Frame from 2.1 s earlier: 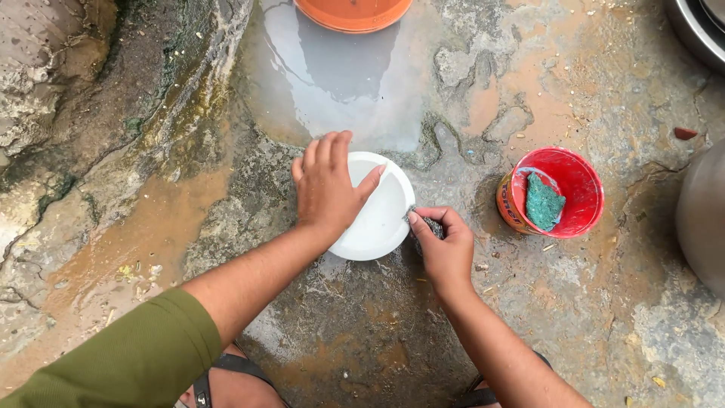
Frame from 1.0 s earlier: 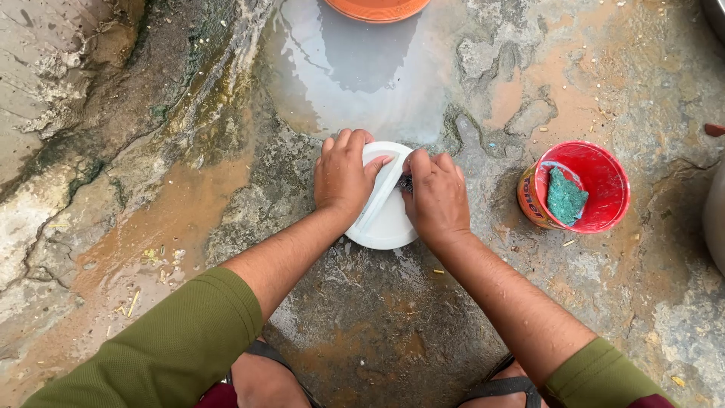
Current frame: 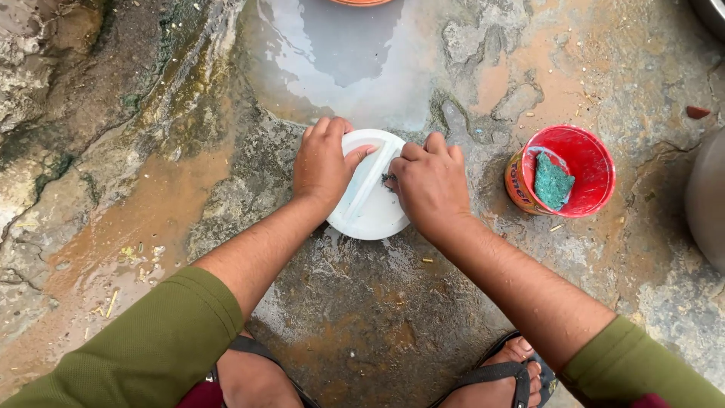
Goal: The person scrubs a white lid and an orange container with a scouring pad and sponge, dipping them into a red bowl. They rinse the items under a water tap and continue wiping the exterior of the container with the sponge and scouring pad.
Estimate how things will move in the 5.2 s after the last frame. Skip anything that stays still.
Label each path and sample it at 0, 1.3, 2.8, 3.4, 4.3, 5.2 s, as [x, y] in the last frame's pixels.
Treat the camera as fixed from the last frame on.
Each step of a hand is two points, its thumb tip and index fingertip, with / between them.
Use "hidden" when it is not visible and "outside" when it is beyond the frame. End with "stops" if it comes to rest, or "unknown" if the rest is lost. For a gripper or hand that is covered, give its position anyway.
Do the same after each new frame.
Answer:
white round lid: [368, 185] [374, 181] [375, 183] [390, 186] [422, 148] [591, 20]
steel wool scouring pad: [391, 181] [394, 189] [444, 199] [485, 185] [505, 146] [606, 7]
left hand: [372, 151]/[348, 132] [376, 148]/[348, 133] [376, 142]/[351, 130] [387, 141]/[361, 134] [407, 92]/[381, 97] [420, 23]/[410, 10]
right hand: [391, 191]/[399, 184] [400, 171]/[390, 171] [444, 184]/[434, 197] [496, 165]/[475, 179] [468, 146]/[493, 136] [560, 27]/outside

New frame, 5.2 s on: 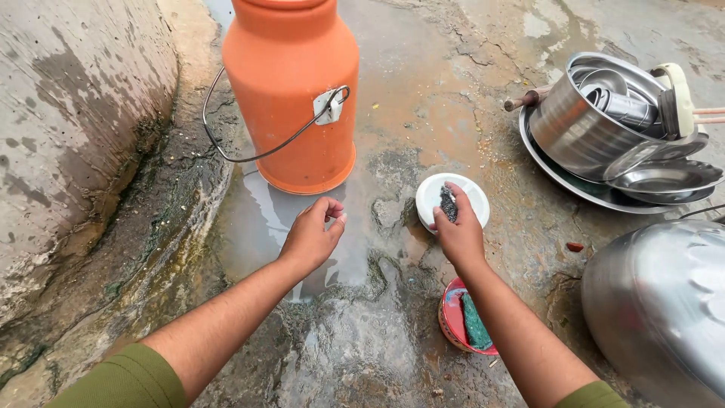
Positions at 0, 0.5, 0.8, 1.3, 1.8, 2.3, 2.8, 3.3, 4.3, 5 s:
steel wool scouring pad: [447, 203] [345, 39] [287, 19] [268, 99] [259, 115] [388, 110] [471, 204] [471, 204] hidden hidden
orange container with wire handle: [294, 96] [294, 96] [298, 101] [282, 108] [255, 159] [270, 153] stops
left hand: [344, 218]/[338, 211] [278, 49]/[249, 40] [288, 19]/[245, 26] [236, 79]/[235, 74] [230, 86]/[243, 112] [364, 92]/[363, 67] [414, 187]/[420, 159] [391, 123]/[402, 106] outside outside
right hand: [435, 210]/[446, 184] [354, 73]/[349, 25] [323, 51]/[303, 26] [307, 110]/[293, 95] [297, 127]/[288, 106] [384, 130]/[405, 106] [493, 167]/[478, 154] [417, 110]/[416, 101] outside outside

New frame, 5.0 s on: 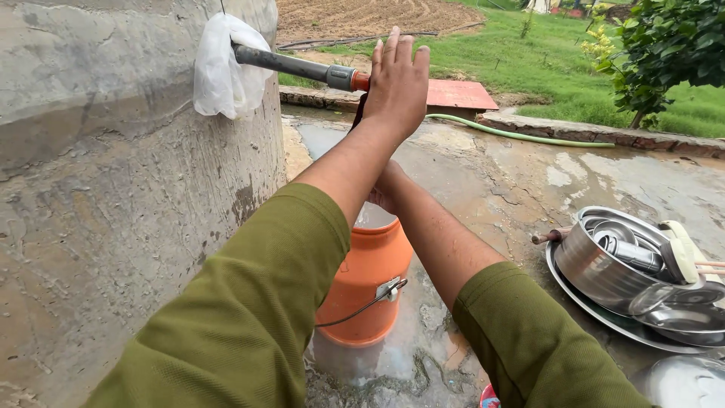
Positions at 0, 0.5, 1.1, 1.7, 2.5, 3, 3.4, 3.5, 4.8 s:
orange container with wire handle: [362, 278] [362, 278] [347, 283] [349, 248] [328, 277] [327, 278] [347, 263] [349, 262] [339, 274]
left hand: [413, 75]/[419, 53] [377, 206]/[373, 210] [367, 195]/[365, 203] [342, 165]/[344, 196] [350, 164]/[357, 197] [337, 185]/[333, 182] [385, 189]/[387, 183] [391, 188]/[385, 179] [421, 68]/[385, 64]
right hand: [350, 153]/[345, 157] [396, 168]/[362, 179] [368, 194]/[345, 237] [346, 196]/[336, 199] [357, 192]/[348, 195] [344, 244]/[340, 227] [379, 188]/[376, 192] [384, 185]/[384, 191] [353, 211]/[351, 201]

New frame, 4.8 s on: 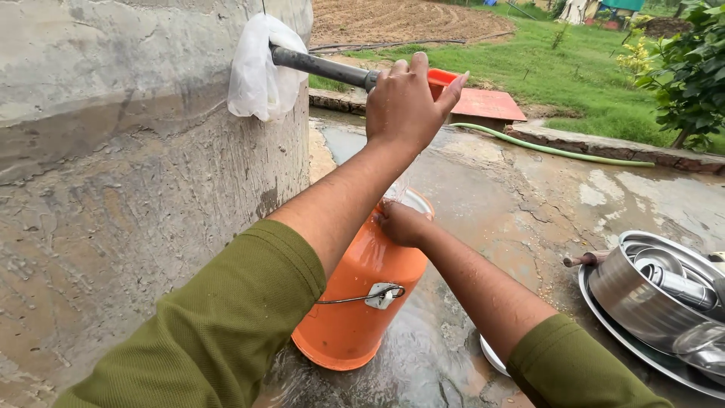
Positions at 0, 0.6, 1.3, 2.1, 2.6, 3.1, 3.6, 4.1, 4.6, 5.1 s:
orange container with wire handle: [362, 286] [360, 286] [341, 302] [354, 266] [343, 266] [371, 306] [406, 325] [430, 364] [445, 365] [439, 363]
orange tap handle: [443, 78] [434, 73] [415, 85] stops
left hand: [462, 75]/[423, 68] [442, 69]/[420, 63] [234, 218]/[256, 234] [263, 214]/[281, 214] [252, 202]/[275, 219] [258, 225]/[278, 260] [416, 211]/[405, 225] [486, 323]/[470, 319] [503, 339]/[475, 331] [487, 327]/[468, 318]
right hand: [377, 218]/[374, 207] [371, 224]/[365, 213] [429, 187]/[428, 202] [416, 257]/[409, 268] [427, 264]/[419, 275] [409, 200]/[420, 220] [398, 252]/[401, 236] [455, 335]/[478, 262] [514, 373]/[514, 401] outside

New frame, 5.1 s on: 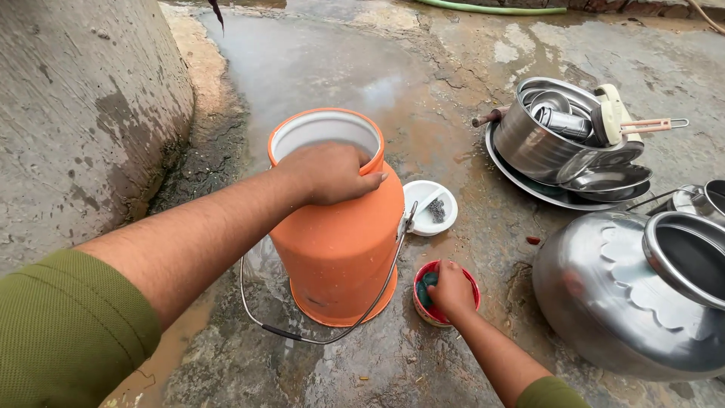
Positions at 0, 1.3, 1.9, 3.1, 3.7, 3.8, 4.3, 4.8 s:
orange container with wire handle: [338, 227] [332, 227] [289, 235] [297, 223] [315, 272] [333, 259] [312, 275] [320, 268]
green sponge pad: [427, 288] [404, 216] [285, 157] [131, 350] [275, 235] [236, 292] [219, 256] [195, 315]
left hand: [379, 180]/[366, 178] [373, 156]/[348, 169] [301, 151]/[298, 180] [229, 113]/[268, 176] [291, 152]/[310, 182] [249, 116]/[279, 159] [256, 129]/[300, 158] [262, 121]/[297, 171]
right hand: [433, 288]/[440, 272] [422, 202]/[420, 188] [321, 132]/[309, 124] [235, 268]/[240, 204] [317, 188]/[316, 155] [263, 235]/[284, 177] [218, 271]/[263, 134] [215, 286]/[273, 160]

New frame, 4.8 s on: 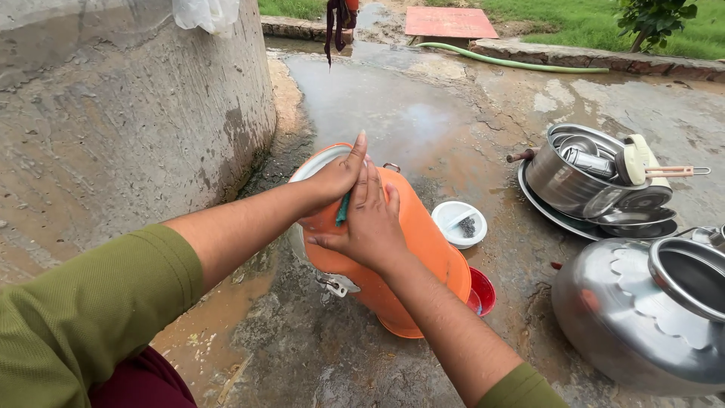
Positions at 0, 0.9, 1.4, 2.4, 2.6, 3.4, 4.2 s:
orange container with wire handle: [379, 244] [365, 214] [362, 215] [365, 223] [370, 234] [373, 215] [382, 232]
green sponge pad: [343, 210] [378, 200] [347, 199] [349, 204] [391, 187] [360, 215] [385, 197]
left hand: [359, 134]/[370, 174] [379, 168]/[367, 186] [354, 119]/[356, 149] [349, 135]/[346, 167] [372, 147]/[361, 187] [385, 147]/[387, 190] [384, 147]/[358, 181]
right hand: [314, 237]/[364, 158] [374, 210]/[387, 173] [339, 205]/[362, 171] [359, 216]/[359, 184] [401, 192]/[395, 173] [373, 200]/[388, 166] [366, 238]/[383, 196]

